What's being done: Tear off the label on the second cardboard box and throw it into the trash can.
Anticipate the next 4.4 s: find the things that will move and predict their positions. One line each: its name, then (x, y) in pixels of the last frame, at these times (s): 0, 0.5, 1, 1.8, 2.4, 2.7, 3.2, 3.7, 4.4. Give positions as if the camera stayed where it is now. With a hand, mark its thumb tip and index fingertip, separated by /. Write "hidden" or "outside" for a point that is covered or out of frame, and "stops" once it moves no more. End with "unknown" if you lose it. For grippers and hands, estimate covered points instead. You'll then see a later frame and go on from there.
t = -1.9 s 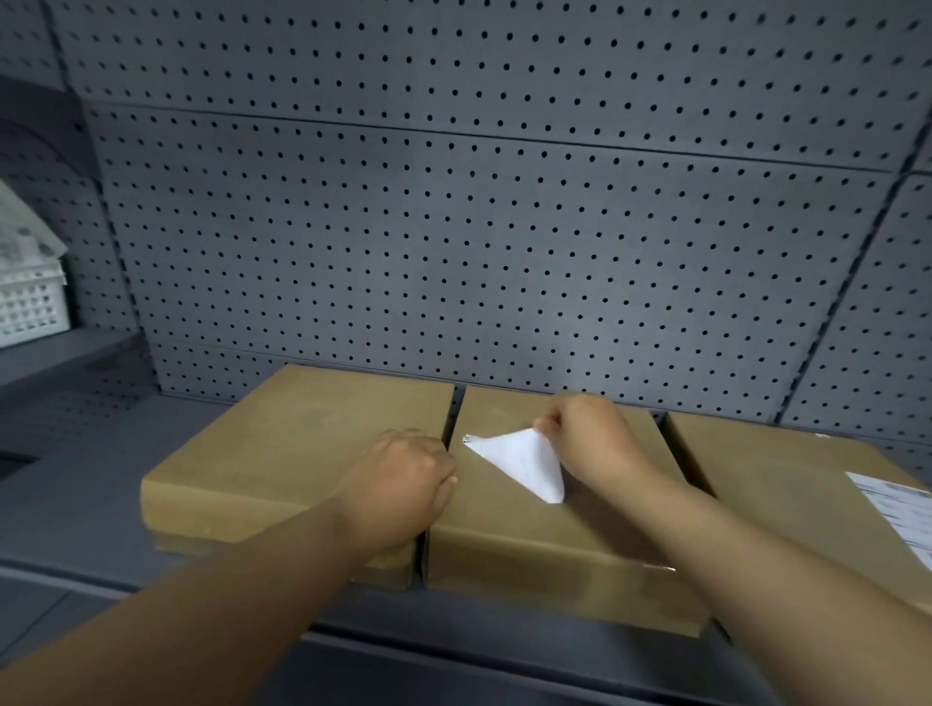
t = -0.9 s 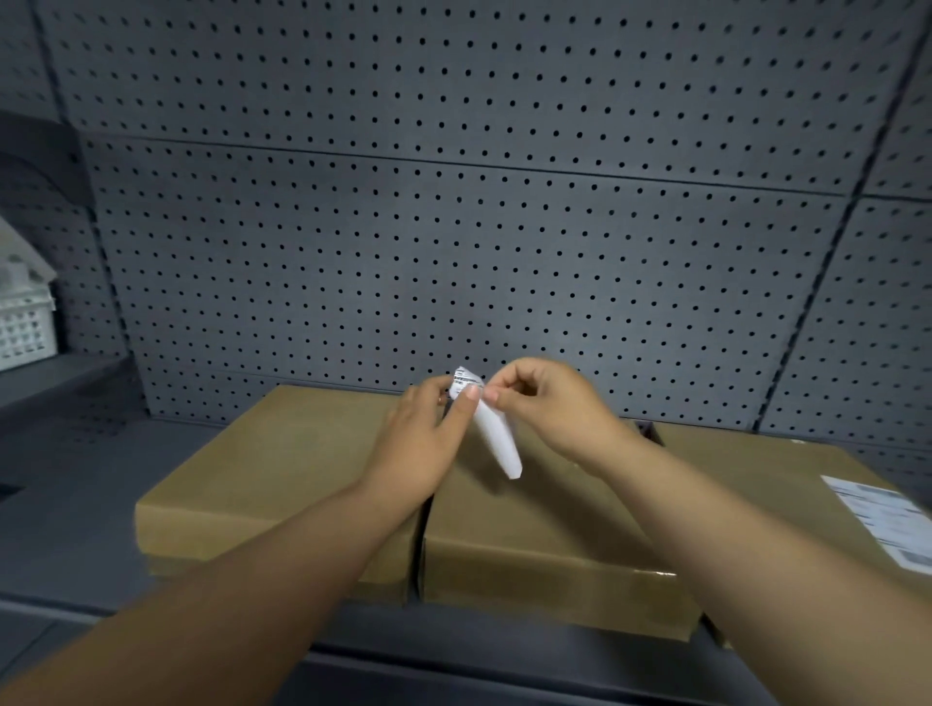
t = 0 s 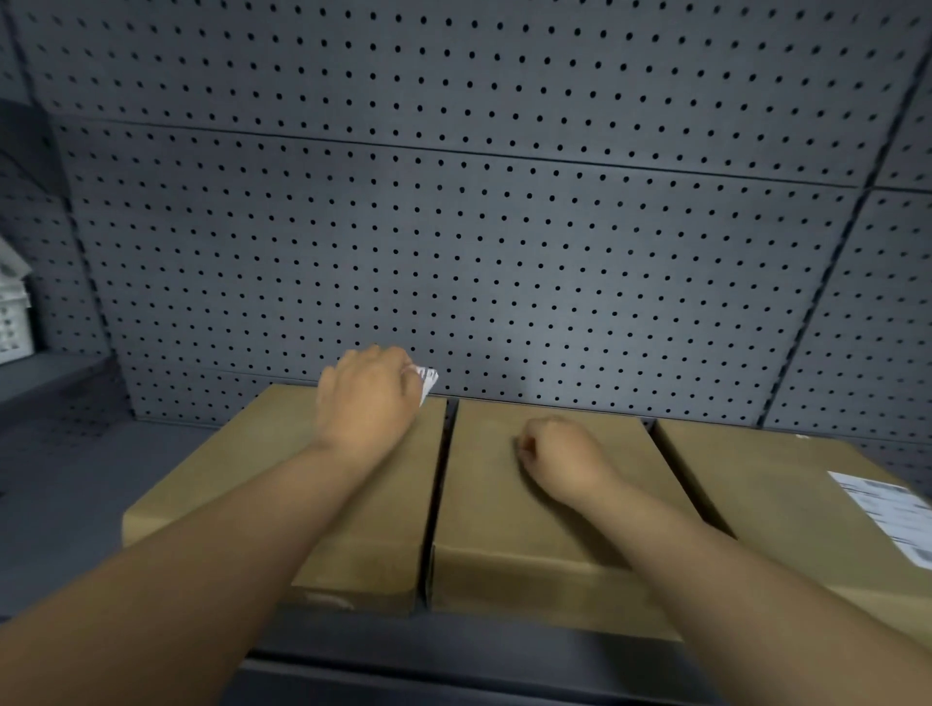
white shipping label: (424, 381) (408, 407) (415, 409) (424, 421) (430, 433) (431, 435) (424, 429) (413, 428) (395, 442)
left hand: (403, 360)/(404, 373) (424, 393)/(406, 384) (421, 394)/(417, 383) (430, 407)/(425, 399) (438, 421)/(433, 409) (442, 427)/(436, 412) (433, 417)/(427, 407) (425, 417)/(417, 406) (403, 431)/(401, 420)
right hand: (522, 443)/(523, 451) (493, 441)/(493, 448) (469, 450)/(465, 458) (479, 441)/(475, 450) (512, 492)/(512, 497) (495, 522)/(495, 526) (526, 482)/(523, 487) (474, 450)/(475, 460) (475, 513)/(473, 516)

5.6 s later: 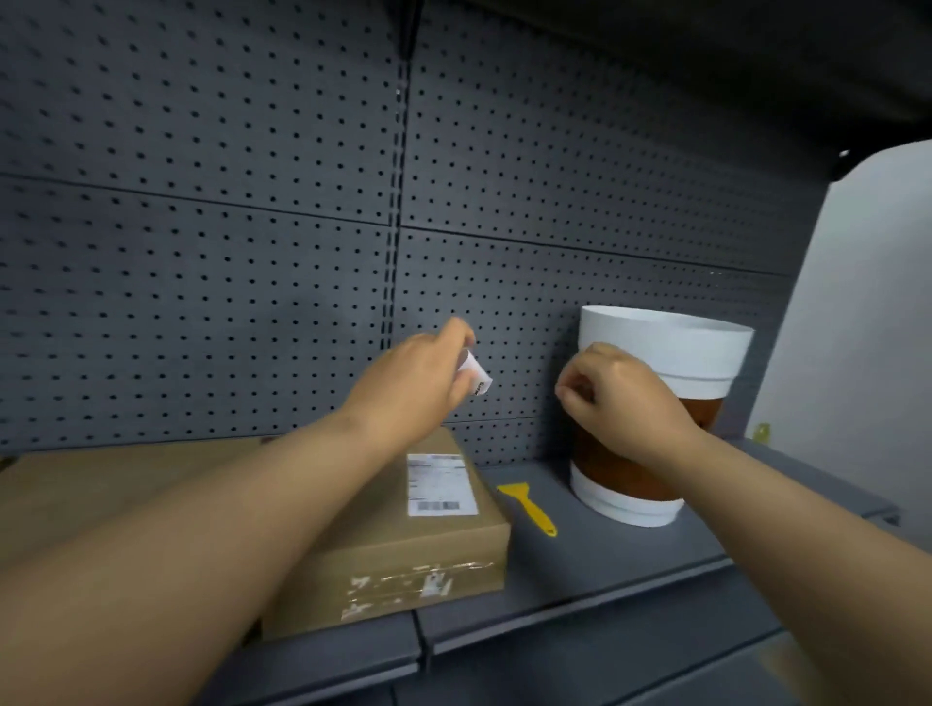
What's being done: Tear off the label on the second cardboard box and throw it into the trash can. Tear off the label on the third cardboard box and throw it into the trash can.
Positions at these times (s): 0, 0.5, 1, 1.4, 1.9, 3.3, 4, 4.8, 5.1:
white shipping label: (476, 374) (666, 271) (653, 305) (653, 322) (658, 321) (658, 321) (658, 321) (658, 321) hidden
left hand: (470, 361)/(467, 338) (658, 264)/(659, 258) (652, 291)/(655, 280) (661, 310)/(648, 315) (676, 283)/(652, 297) (195, 416)/(173, 426) (329, 436)/(316, 446) (399, 479)/(390, 484) (393, 482)/(388, 490)
right hand: (561, 385)/(562, 387) (725, 308)/(723, 316) (716, 285)/(715, 292) (715, 293)/(719, 298) (727, 295)/(730, 302) (304, 419)/(311, 428) (415, 452)/(419, 460) (476, 511)/(470, 512) (472, 502)/(464, 510)

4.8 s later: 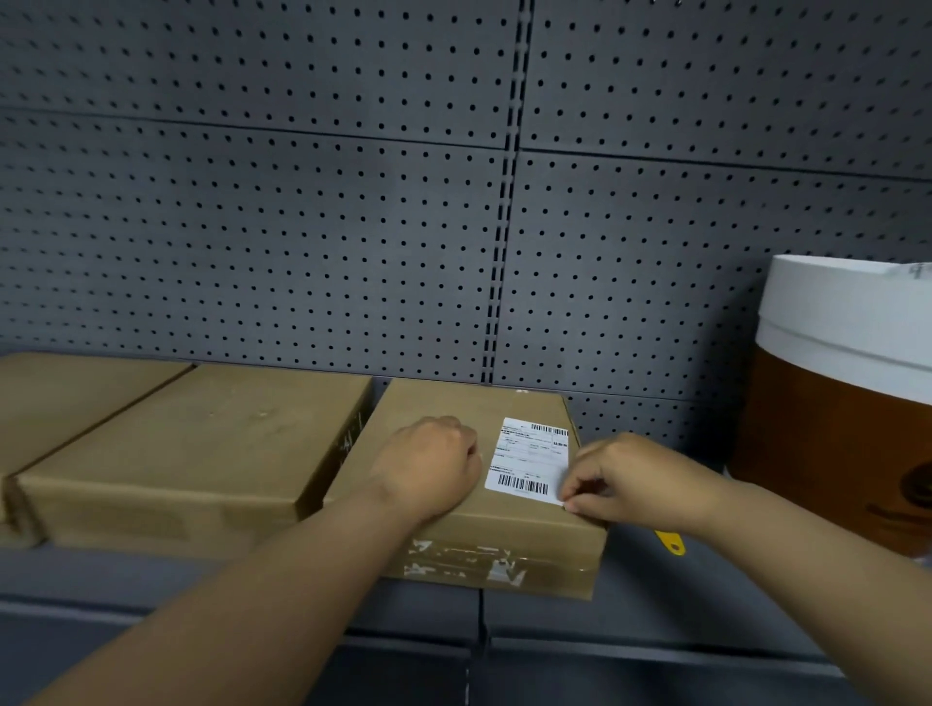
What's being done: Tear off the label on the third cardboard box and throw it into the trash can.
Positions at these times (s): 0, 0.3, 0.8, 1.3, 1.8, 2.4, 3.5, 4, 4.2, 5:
white barcode shipping label: (529, 460) (529, 460) (529, 460) (529, 460) (526, 457) (521, 457) (523, 457) (529, 453) (526, 453) (542, 420)
right hand: (561, 501)/(554, 500) (558, 489)/(548, 495) (555, 491)/(556, 496) (556, 487)/(559, 495) (570, 466)/(576, 476) (538, 474)/(544, 483) (537, 459)/(556, 483) (556, 434)/(560, 447) (557, 428)/(553, 438) (574, 321)/(570, 334)

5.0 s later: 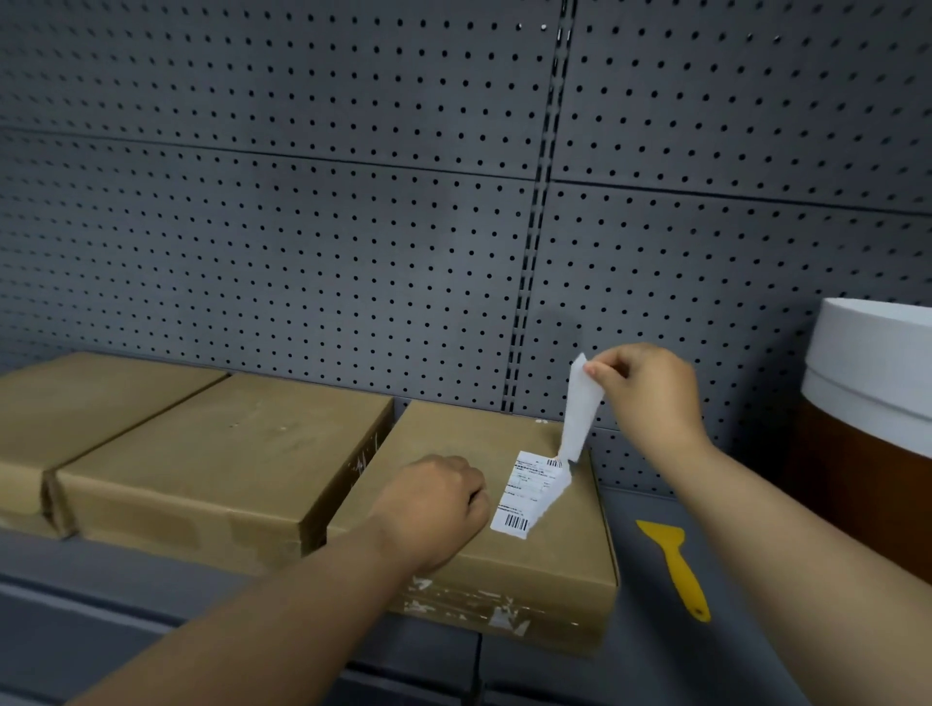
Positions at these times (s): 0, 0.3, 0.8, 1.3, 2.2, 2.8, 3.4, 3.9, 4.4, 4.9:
white barcode shipping label: (556, 459) (528, 328) (466, 401) (515, 489) (524, 484) (520, 484) (525, 480) (538, 471) (626, 362) (529, 422)
left hand: (487, 477)/(477, 487) (476, 428)/(476, 456) (450, 366)/(473, 369) (458, 412)/(445, 417) (471, 472)/(458, 475) (474, 461)/(468, 460) (468, 470)/(460, 476) (473, 460)/(468, 461) (478, 464)/(467, 460) (539, 439)/(529, 377)
right hand: (595, 358)/(590, 371) (534, 327)/(530, 339) (454, 417)/(463, 420) (511, 515)/(516, 510) (518, 504)/(522, 512) (519, 503)/(518, 515) (544, 476)/(532, 483) (553, 440)/(548, 456) (614, 351)/(615, 366) (533, 404)/(535, 411)

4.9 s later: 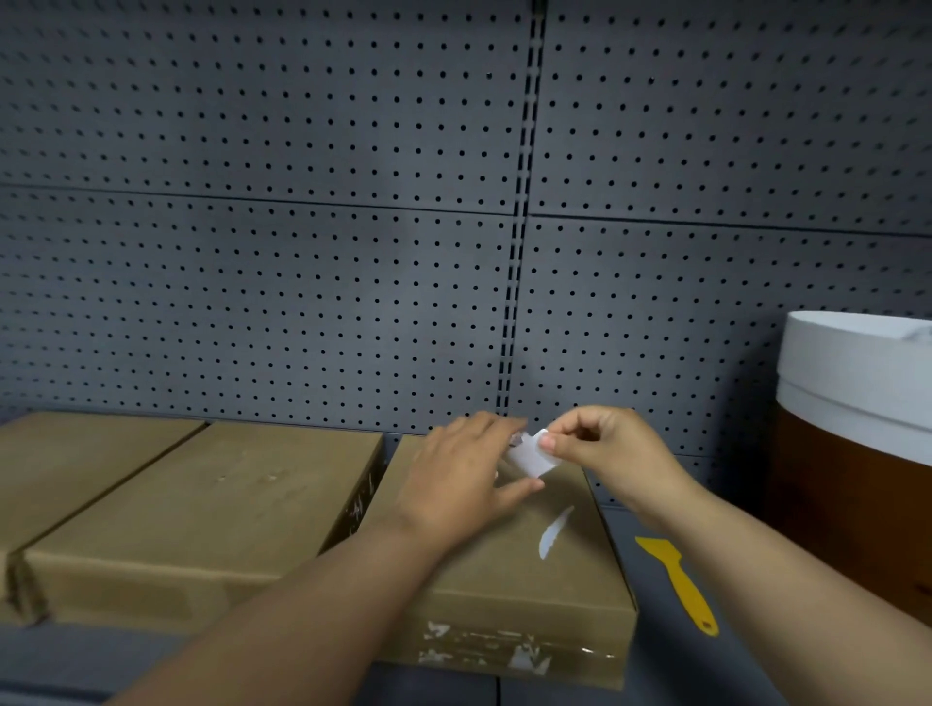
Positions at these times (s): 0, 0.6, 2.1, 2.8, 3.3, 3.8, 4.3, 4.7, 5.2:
white barcode shipping label: (532, 454) (477, 471) (427, 460) stops
left hand: (543, 471)/(526, 408) (471, 444)/(482, 446) (457, 532)/(478, 507) (464, 520)/(486, 489) (468, 521)/(489, 487) (473, 510)/(491, 496) stops
right hand: (535, 436)/(538, 443) (550, 515)/(561, 512) (546, 532)/(547, 547) (540, 539)/(541, 550) (540, 525)/(541, 534) (537, 537)/(539, 552) (543, 526)/(540, 534) (532, 540)/(530, 543) (540, 527)/(539, 534)

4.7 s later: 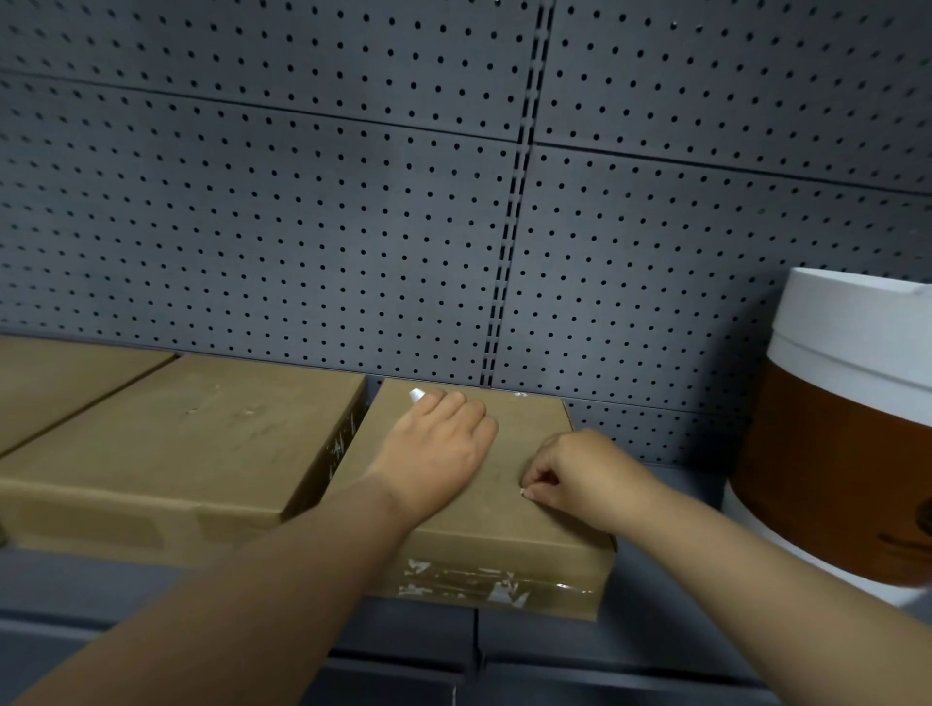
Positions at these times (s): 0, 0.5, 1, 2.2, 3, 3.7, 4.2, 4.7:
white barcode shipping label: (417, 395) (415, 395) (417, 395) (516, 427) (403, 394) (397, 401) stops
left hand: (463, 442)/(471, 443) (459, 445)/(472, 440) (452, 453)/(476, 437) (518, 448)/(485, 417) (452, 447)/(474, 418) (445, 457)/(473, 417) (457, 447)/(477, 422) (454, 453)/(473, 421)
right hand: (517, 481)/(514, 485) (525, 469)/(524, 476) (581, 436)/(580, 451) (520, 412)/(514, 422) (523, 477)/(522, 478) (530, 457)/(531, 471) (525, 472)/(523, 485) (517, 474)/(514, 479)

